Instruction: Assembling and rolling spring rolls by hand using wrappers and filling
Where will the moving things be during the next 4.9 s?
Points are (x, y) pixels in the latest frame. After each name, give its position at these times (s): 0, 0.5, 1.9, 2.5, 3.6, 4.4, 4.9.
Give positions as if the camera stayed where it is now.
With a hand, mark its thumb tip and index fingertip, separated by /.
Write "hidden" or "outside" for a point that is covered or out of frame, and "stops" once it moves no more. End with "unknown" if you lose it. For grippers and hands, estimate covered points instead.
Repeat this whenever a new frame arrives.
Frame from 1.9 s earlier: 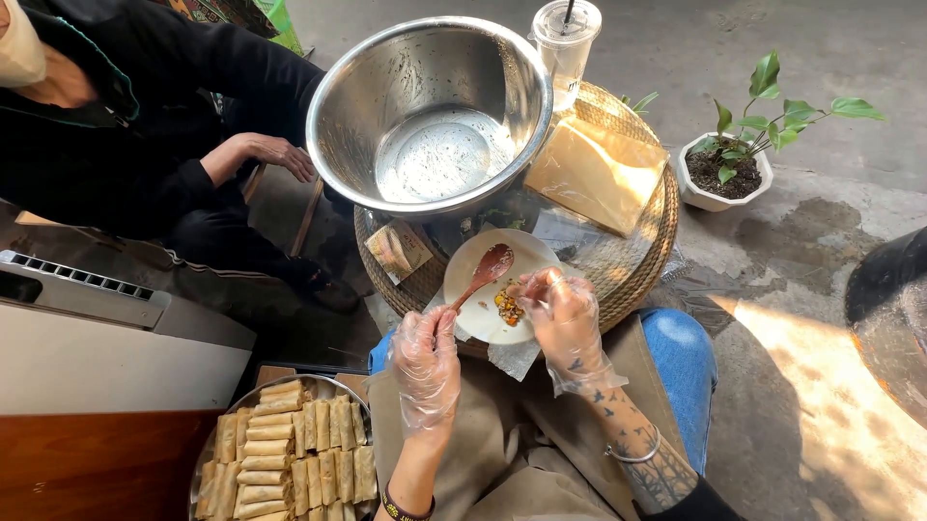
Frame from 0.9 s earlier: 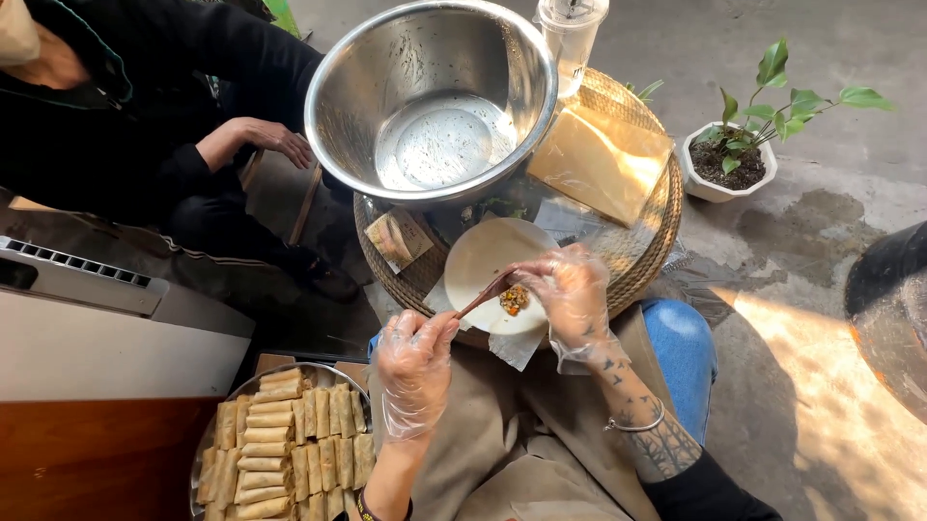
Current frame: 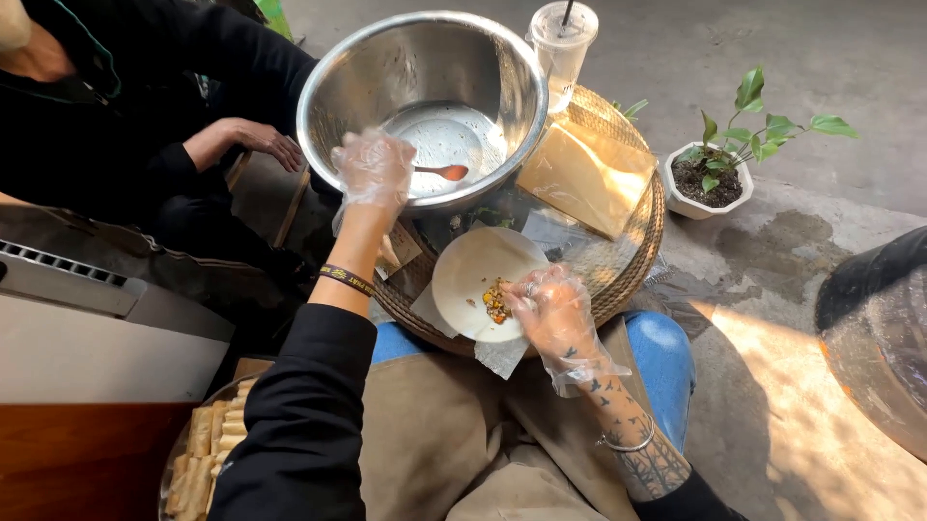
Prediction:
left hand: (410, 144)/(395, 143) (384, 187)/(306, 159) (492, 314)/(485, 282) (487, 304)/(474, 276) (465, 304)/(462, 296) (434, 306)/(424, 311) (473, 286)/(481, 290)
right hand: (508, 295)/(506, 295) (493, 301)/(503, 269) (487, 312)/(493, 280) (500, 305)/(511, 284) (516, 290)/(513, 283) (506, 281)/(505, 275) (492, 273)/(501, 289)

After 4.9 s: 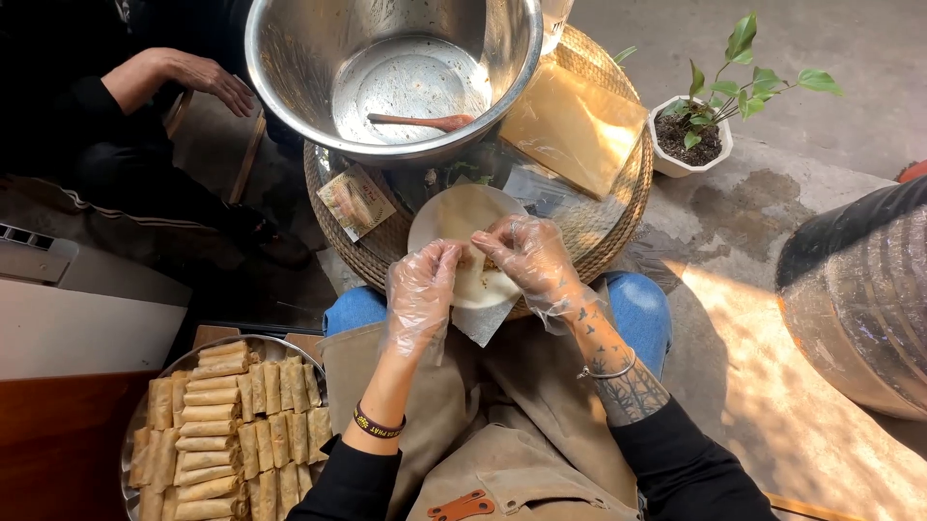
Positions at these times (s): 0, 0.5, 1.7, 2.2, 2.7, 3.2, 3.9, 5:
left hand: (455, 249)/(464, 252) (469, 265)/(465, 246) (476, 268)/(481, 257) (474, 269)/(481, 258) (478, 266)/(478, 252) (473, 269)/(475, 262) (471, 270)/(477, 264) (465, 268)/(457, 269)
right hand: (476, 235)/(485, 252) (489, 248)/(499, 249) (504, 268)/(516, 270) (552, 232)/(560, 239) (472, 241)/(476, 242) (491, 250)/(488, 239) (474, 221)/(483, 217) (473, 275)/(473, 261)

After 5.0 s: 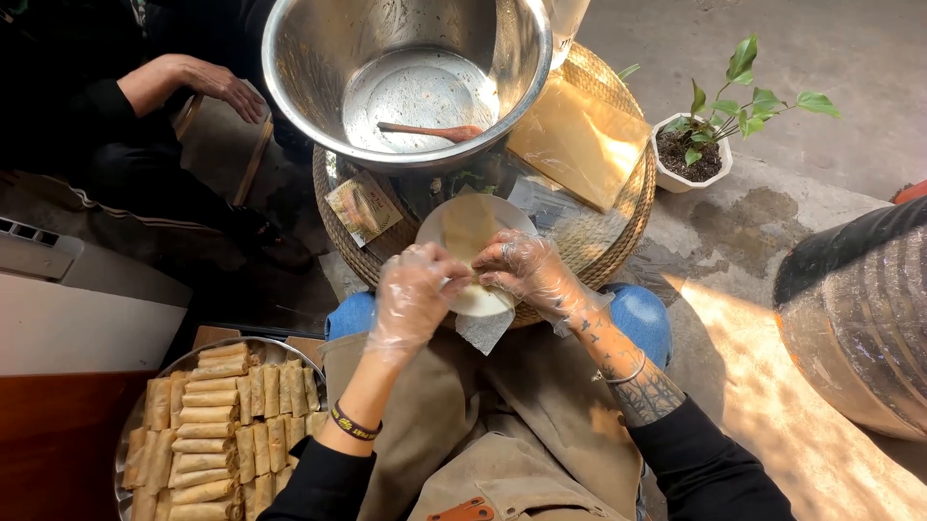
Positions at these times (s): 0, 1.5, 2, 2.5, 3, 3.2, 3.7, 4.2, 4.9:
left hand: (467, 275)/(460, 276) (472, 277)/(478, 276) (478, 262)/(463, 269) (473, 245)/(458, 247) (476, 274)/(479, 255) (479, 271)/(479, 258) (461, 232)/(445, 217) (478, 220)/(468, 224) (481, 274)/(479, 261)
right hand: (475, 282)/(476, 268) (490, 281)/(487, 270) (488, 259)/(496, 269) (494, 253)/(497, 258) (515, 250)/(513, 235) (473, 275)/(479, 258) (475, 272)/(478, 260) stops

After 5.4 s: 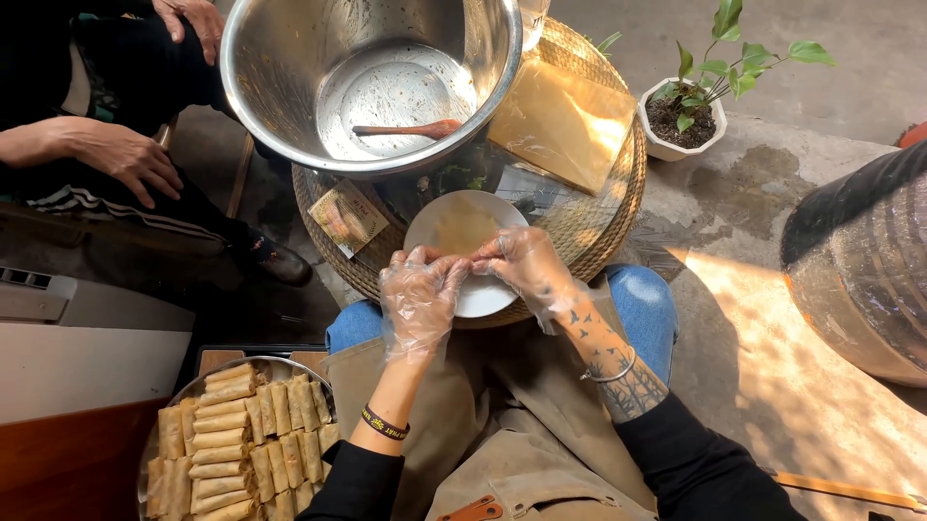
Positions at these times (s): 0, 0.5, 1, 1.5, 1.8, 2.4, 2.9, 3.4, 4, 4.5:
left hand: (466, 266)/(461, 268) (458, 251)/(449, 263) (473, 284)/(466, 268) (469, 268)/(467, 254) (468, 264)/(463, 255) (457, 254)/(455, 250) (473, 256)/(467, 254) (477, 261)/(469, 250) (475, 254)/(474, 247) (480, 243)/(473, 238)
right hand: (472, 266)/(472, 260) (474, 264)/(478, 255) (477, 270)/(481, 262) (474, 256)/(477, 251) (473, 274)/(476, 246) (475, 257)/(475, 248) (477, 273)/(476, 254) (472, 259)/(476, 251) (476, 248)/(476, 243) (478, 249)/(479, 241)

